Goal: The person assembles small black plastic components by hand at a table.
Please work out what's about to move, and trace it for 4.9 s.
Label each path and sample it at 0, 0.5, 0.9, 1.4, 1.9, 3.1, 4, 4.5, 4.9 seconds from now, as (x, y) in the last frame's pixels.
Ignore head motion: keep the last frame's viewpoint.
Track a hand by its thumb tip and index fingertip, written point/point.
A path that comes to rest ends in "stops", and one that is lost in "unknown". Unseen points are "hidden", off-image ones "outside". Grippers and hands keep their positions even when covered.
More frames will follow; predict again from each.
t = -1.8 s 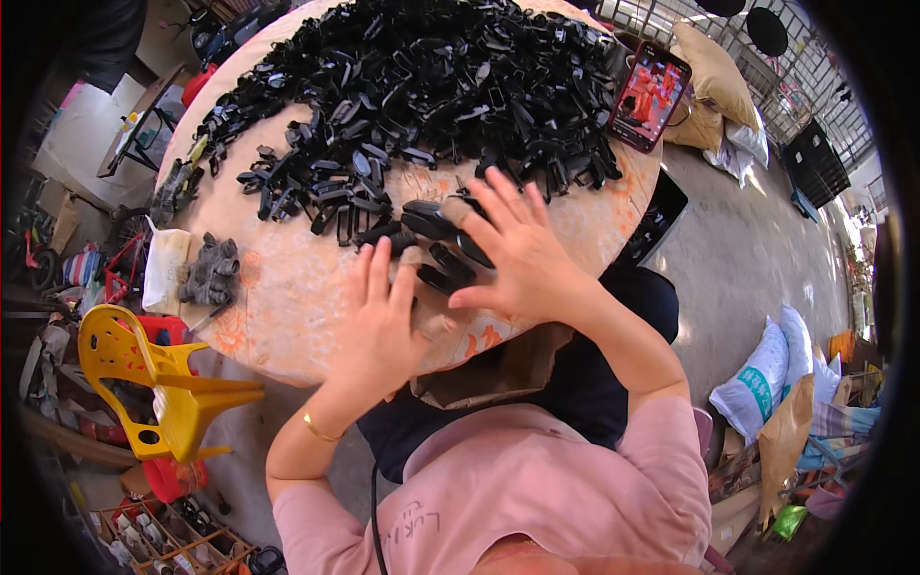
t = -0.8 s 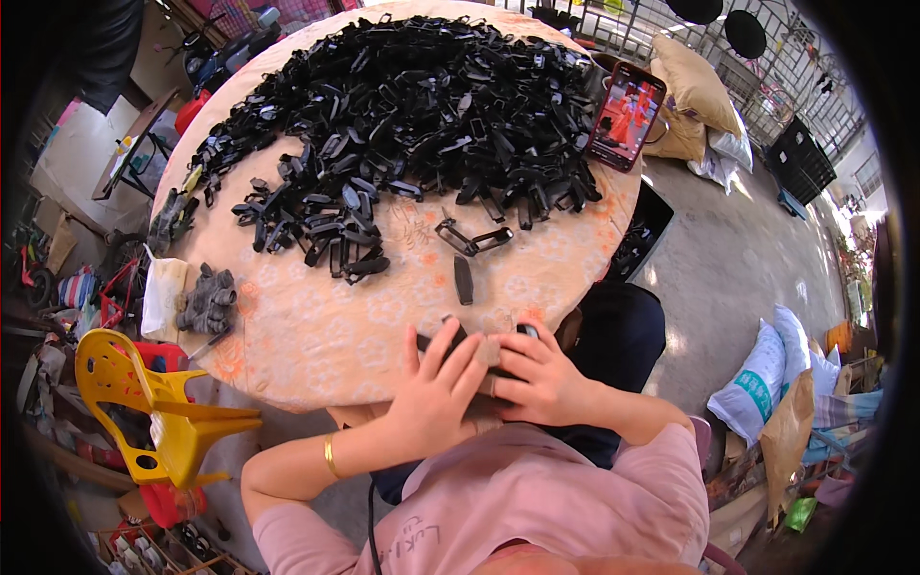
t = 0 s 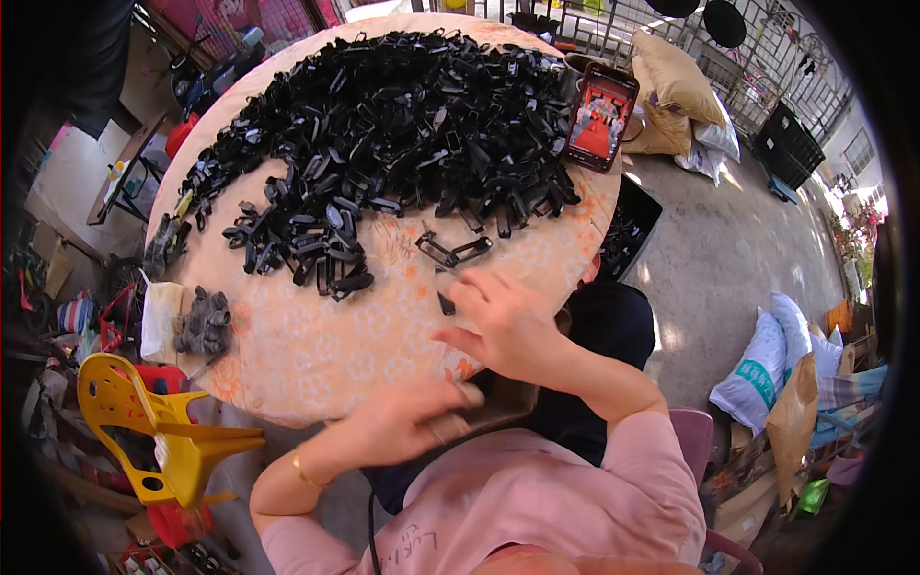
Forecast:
black plastic clip: hidden hidden hidden (333, 188) (329, 217) (340, 219) (430, 334) stops
left hand: (457, 426)/(462, 405) (343, 252)/(300, 209) (357, 228)/(344, 221) (327, 208)/(332, 197) (327, 216)/(335, 206) (323, 223)/(331, 202) (345, 214)/(340, 213) (334, 185)/(322, 185) (342, 215)/(339, 193)
right hand: (455, 325)/(461, 303) (517, 398)/(506, 388) (462, 233)/(451, 216) (353, 202)/(357, 184) (430, 258)/(433, 236) (354, 241)/(361, 211) (400, 234)/(386, 215) (393, 241)/(366, 229) (372, 189)/(365, 174)

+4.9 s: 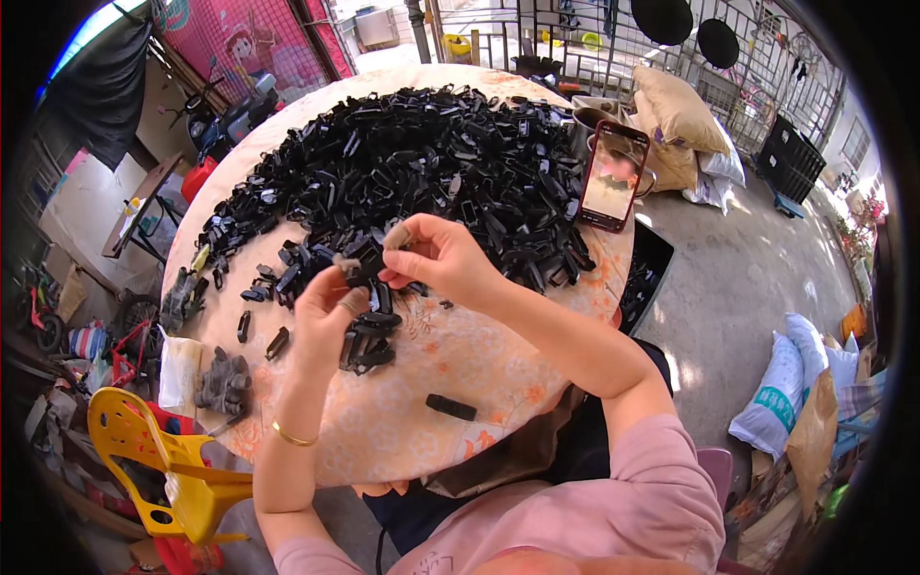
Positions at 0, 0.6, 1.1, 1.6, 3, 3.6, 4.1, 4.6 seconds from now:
black plastic clip: (367, 269) (369, 285) (371, 297) (431, 362) (434, 383) stops
black plastic clip: hidden hidden hidden hidden (391, 338) (367, 286) (363, 293) (366, 306)
left hand: (361, 286)/(357, 264) (367, 292)/(365, 270) (355, 294)/(363, 277) (430, 367)/(424, 354) (384, 347)/(390, 327) (357, 296)/(355, 270) (362, 298)/(359, 277) (353, 306)/(355, 286)
right hand: (391, 264)/(383, 248) (388, 277)/(384, 282) (374, 322)/(373, 292) (405, 273)/(391, 257) (418, 309)/(409, 300) (382, 303)/(368, 285) (381, 310)/(375, 289) (372, 329)/(368, 301)

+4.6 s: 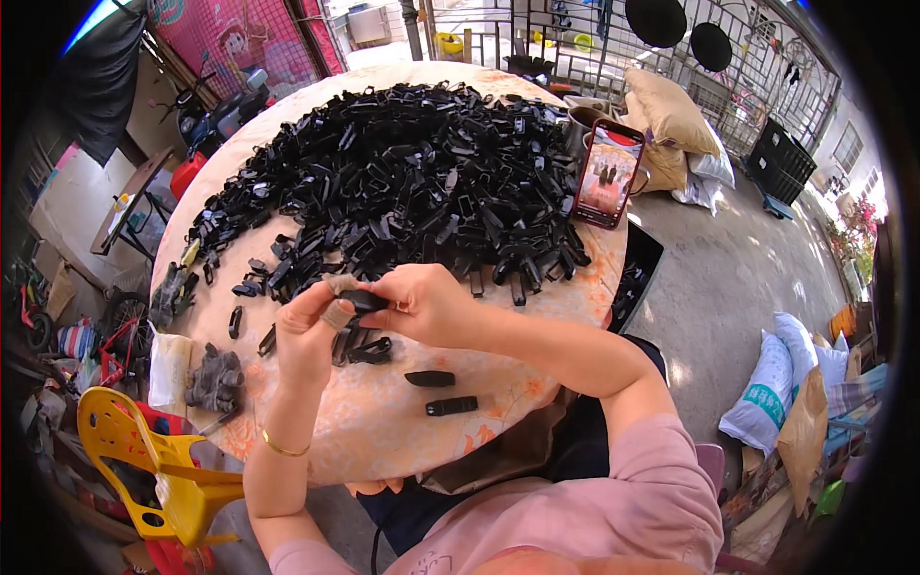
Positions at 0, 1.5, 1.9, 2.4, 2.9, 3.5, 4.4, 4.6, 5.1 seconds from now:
black plastic clip: (364, 300) (397, 375) stops
black plastic clip: hidden hidden (372, 231) (358, 270) (358, 272) (364, 279) (378, 371) stops
left hand: (348, 301)/(350, 281) (351, 226)/(344, 241) (359, 250)/(352, 240) (347, 274)/(336, 255) (355, 282)/(346, 254) (353, 281)/(354, 259) (362, 312)/(357, 306) (378, 291)/(376, 281) (375, 295)/(375, 265)
right hand: (368, 325)/(363, 296) (395, 253)/(391, 232) (392, 245)/(386, 221) (368, 292)/(365, 267) (372, 289)/(370, 266) (368, 301)/(373, 267) (425, 303)/(395, 300) (428, 300)/(413, 291) (396, 257)/(385, 237)

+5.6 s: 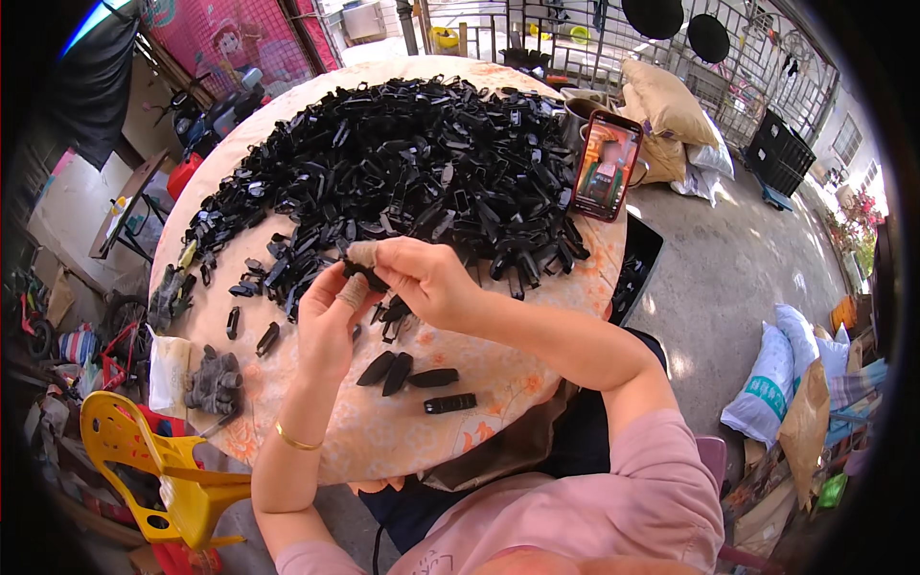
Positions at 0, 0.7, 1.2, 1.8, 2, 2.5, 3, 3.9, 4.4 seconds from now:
black plastic clip: (365, 272) (363, 270) (373, 274) (359, 294) (365, 343) (380, 401) stops
black plastic clip: hidden hidden hidden hidden hidden hidden (375, 240) (362, 272) (363, 296)
left hand: (359, 278)/(367, 263) (363, 279)/(360, 258) (362, 277)/(365, 258) (355, 295)/(340, 265) (380, 358)/(370, 333) (348, 247)/(329, 255) (356, 266)/(348, 249) (354, 275)/(343, 244) (353, 292)/(359, 268)
right hand: (381, 268)/(363, 255) (388, 276)/(378, 232) (381, 287)/(368, 251) (386, 309)/(378, 279) (411, 299)/(397, 289) (413, 275)/(410, 266) (391, 242)/(389, 232) (374, 280)/(377, 264) (368, 318)/(371, 285)

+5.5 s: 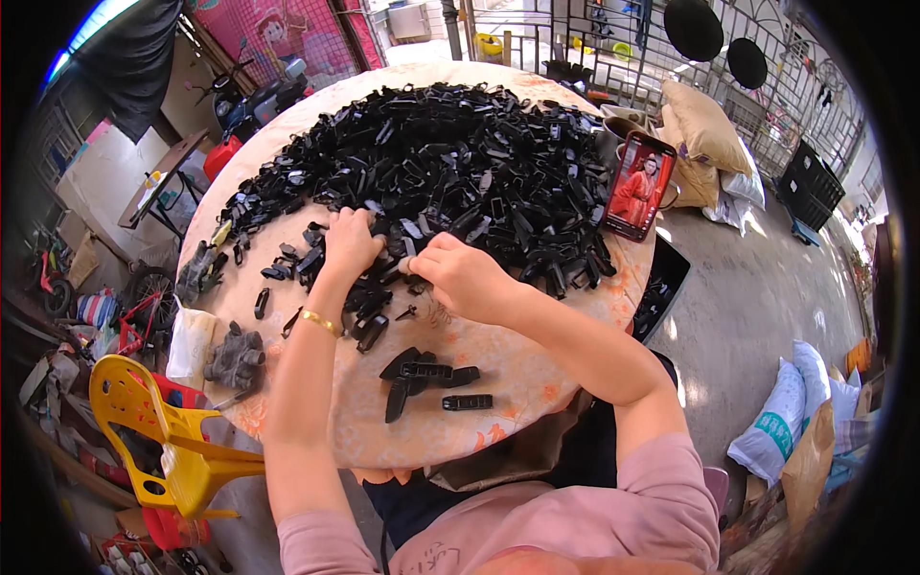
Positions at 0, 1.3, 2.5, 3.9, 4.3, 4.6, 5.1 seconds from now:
black plastic clip: hidden (403, 269) (402, 269) (468, 351) stops
left hand: (377, 240)/(365, 224) (398, 284)/(399, 262) (402, 285)/(397, 257) (383, 273)/(383, 254) (400, 283)/(399, 261) (408, 287)/(407, 262) (375, 259)/(390, 246)
right hand: (436, 283)/(411, 269) (423, 285)/(416, 263) (418, 263)/(408, 253) (438, 308)/(435, 291) (432, 251)/(430, 240) (420, 257)/(413, 245) (419, 259)/(411, 249)

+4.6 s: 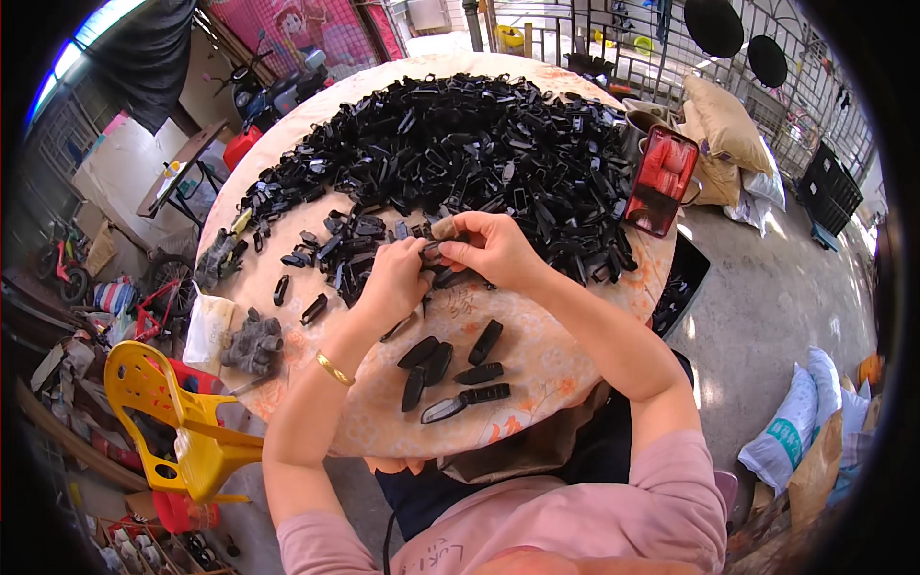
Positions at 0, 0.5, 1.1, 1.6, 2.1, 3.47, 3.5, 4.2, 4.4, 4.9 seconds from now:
black plastic clip: (431, 253) (415, 254) (420, 251) (420, 271) (464, 317) stops
black plastic clip: hidden hidden hidden hidden hidden (434, 247) (434, 247) (422, 263) (420, 266) (462, 345)
left hand: (429, 276)/(428, 252) (397, 247)/(411, 235) (420, 259)/(425, 241) (411, 271)/(415, 247) (418, 250)/(414, 239) (424, 261)/(425, 238) (424, 262)/(425, 238) (403, 255)/(414, 237) (405, 263)/(414, 242) (434, 279)/(441, 262)
right hand: (441, 246)/(435, 234) (440, 248)/(433, 238) (437, 258)/(439, 245) (428, 302)/(427, 271) (466, 287)/(459, 276) (433, 268)/(440, 236) (432, 269)/(440, 237) (422, 292)/(433, 271) (421, 294)/(428, 270) (462, 269)/(470, 252)

